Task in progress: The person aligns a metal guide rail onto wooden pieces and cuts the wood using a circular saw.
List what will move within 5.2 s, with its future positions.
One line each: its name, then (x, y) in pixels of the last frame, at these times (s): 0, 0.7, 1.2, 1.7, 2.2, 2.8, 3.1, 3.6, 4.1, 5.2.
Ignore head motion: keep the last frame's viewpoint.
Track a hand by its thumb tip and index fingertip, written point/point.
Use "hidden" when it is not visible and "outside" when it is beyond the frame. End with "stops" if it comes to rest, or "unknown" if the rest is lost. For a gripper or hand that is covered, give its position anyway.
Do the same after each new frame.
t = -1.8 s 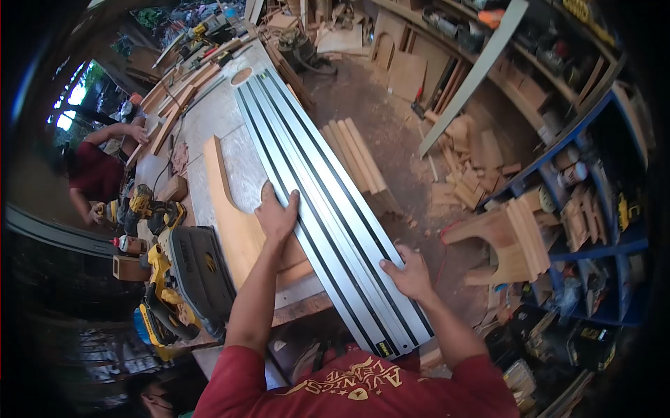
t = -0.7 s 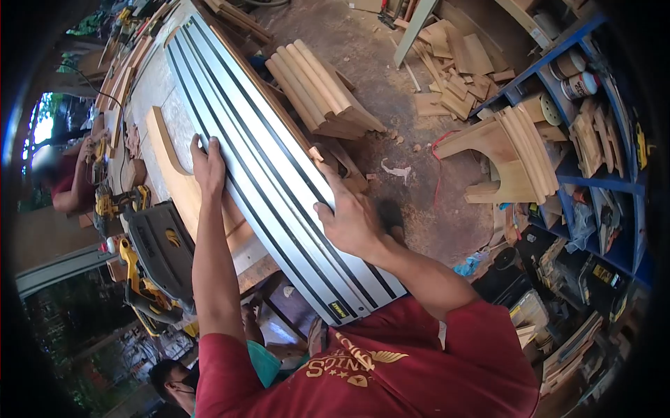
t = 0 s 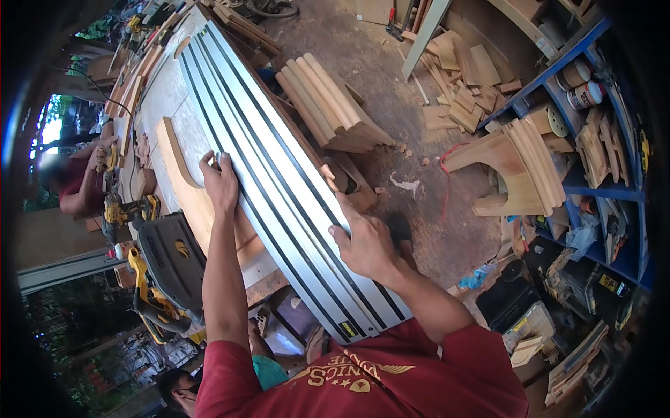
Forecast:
metal guide rail with black stripes: (277, 187) (278, 177) (276, 175) (278, 173) (278, 172) (279, 172) (279, 172) (278, 170) (279, 170) (282, 176)

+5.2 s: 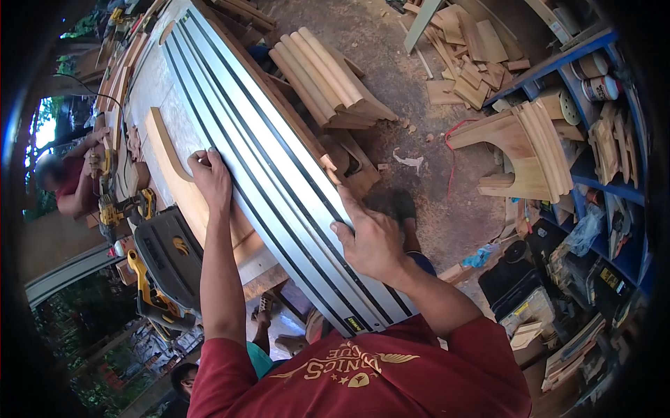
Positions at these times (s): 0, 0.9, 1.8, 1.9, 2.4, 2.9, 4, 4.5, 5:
metal guide rail with black stripes: (277, 172) (275, 174) (246, 197) (260, 162) (235, 146) stops
yellow and black circular saw: (161, 268) (161, 268) (161, 268) (161, 268) (172, 275) (131, 289) (250, 323) (260, 318) (241, 327)
left hand: (210, 149)/(207, 153) (211, 148)/(206, 152) (219, 162)/(221, 154) (235, 175)/(230, 164) (246, 215)/(224, 180) (236, 214)/(197, 186) (249, 233)/(205, 183) stops
right hand: (338, 226)/(344, 188) (332, 224)/(346, 190) (306, 278)/(305, 250) (229, 318)/(213, 296) (165, 305)/(158, 285) (105, 320)/(107, 318) (268, 392)/(257, 360) (278, 387)/(267, 348) (219, 399)/(248, 343)

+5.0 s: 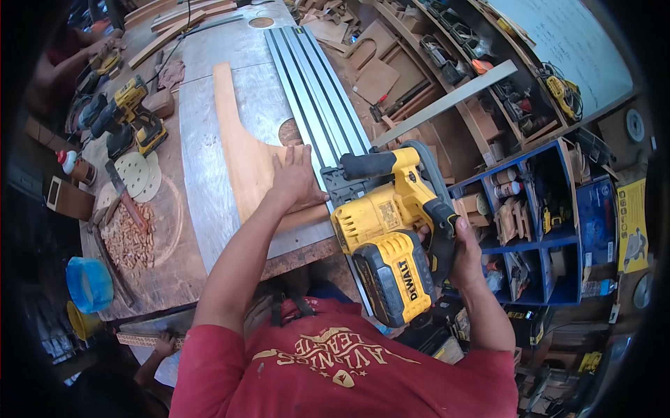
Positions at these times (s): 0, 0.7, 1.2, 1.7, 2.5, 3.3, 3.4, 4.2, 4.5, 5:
metal guide rail with black stripes: (335, 141) (335, 141) (335, 141) (335, 141) (335, 141) (335, 141) (335, 141) (362, 163) (364, 153) (318, 162)
yellow and black circular saw: (394, 228) (386, 209) (383, 203) (373, 180) (271, 222) (162, 213) (125, 208) stops
arched wooden panel: (281, 178) (281, 178) (281, 178) (281, 178) (281, 178) (281, 178) (281, 178) (281, 178) (323, 163) (315, 205)
left hand: (322, 199)/(305, 147) (329, 195)/(306, 146) (320, 196)/(306, 146) (316, 197)/(312, 154) (244, 256)/(226, 234) (144, 302)/(152, 272) (190, 302)/(189, 284) (444, 336)/(413, 288) (457, 340)/(448, 280) (398, 380)/(386, 315)
right hand: (466, 213)/(427, 218) (450, 195)/(416, 222) (436, 187)/(407, 215) (412, 159)/(389, 188) (318, 230)/(305, 198) (184, 229)/(193, 199) (343, 205)/(362, 188) (463, 199)/(436, 200) (353, 237)/(346, 187) (342, 234)/(337, 181)

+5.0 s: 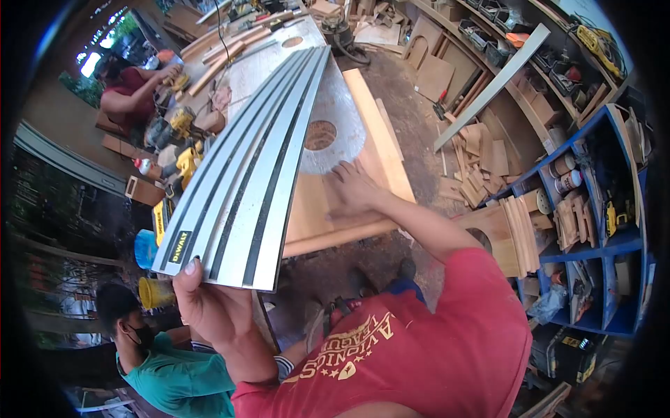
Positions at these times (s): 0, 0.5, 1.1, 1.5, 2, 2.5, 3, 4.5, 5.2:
metal guide rail with black stripes: (256, 152) (224, 151) (248, 138) (295, 118) (302, 118) (307, 128) (290, 144) (292, 123) (326, 164)
arched wooden panel: (335, 196) (375, 208) (493, 164) (424, 140) (403, 147) stops
arched wooden panel: (497, 238) (497, 238) (497, 238) (497, 238) (497, 238) (511, 223) (493, 245) (371, 197) (285, 190)
left hand: (187, 272)/(190, 223) (143, 253)/(155, 217) (174, 261)/(179, 229) (260, 241)/(255, 234) (300, 241)/(294, 239) (331, 255)/(326, 240) (307, 231)/(318, 211) (262, 219)/(274, 200) (340, 274)/(347, 260)
right hand: (330, 217)/(332, 170) (405, 245)/(395, 220) (509, 170)/(513, 163) (423, 129)/(427, 130) (419, 160)/(417, 157) (511, 242)/(522, 235) (492, 255)/(496, 252) (374, 227)/(376, 218) (382, 228)/(369, 226)

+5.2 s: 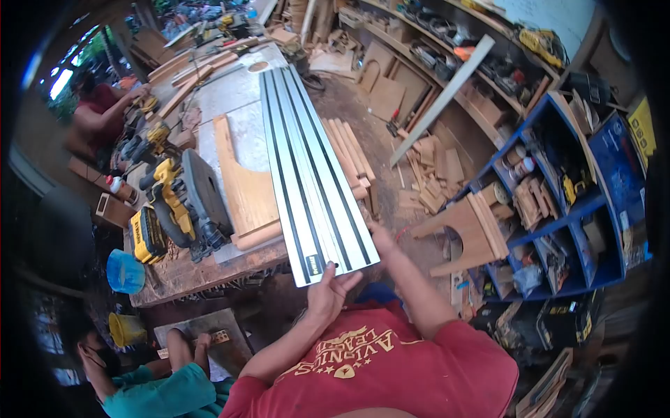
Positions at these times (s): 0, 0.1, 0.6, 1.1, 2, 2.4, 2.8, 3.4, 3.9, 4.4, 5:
metal guide rail with black stripes: (304, 167) (313, 167) (324, 160) (331, 162) (338, 177) stops
arched wooden panel: (262, 199) (263, 194) (263, 194) (272, 191) (265, 173) stops
left hand: (330, 262)/(333, 252) (345, 271)/(353, 266) (278, 231)/(273, 235) (267, 198)/(243, 197) (307, 145)/(290, 139) (297, 149)/(284, 147) stops
right hand: (359, 222)/(346, 223) (368, 205)/(357, 208) (358, 197)/(376, 188) (366, 197)/(371, 189) (375, 224)/(384, 211) (375, 204)/(378, 195) stops

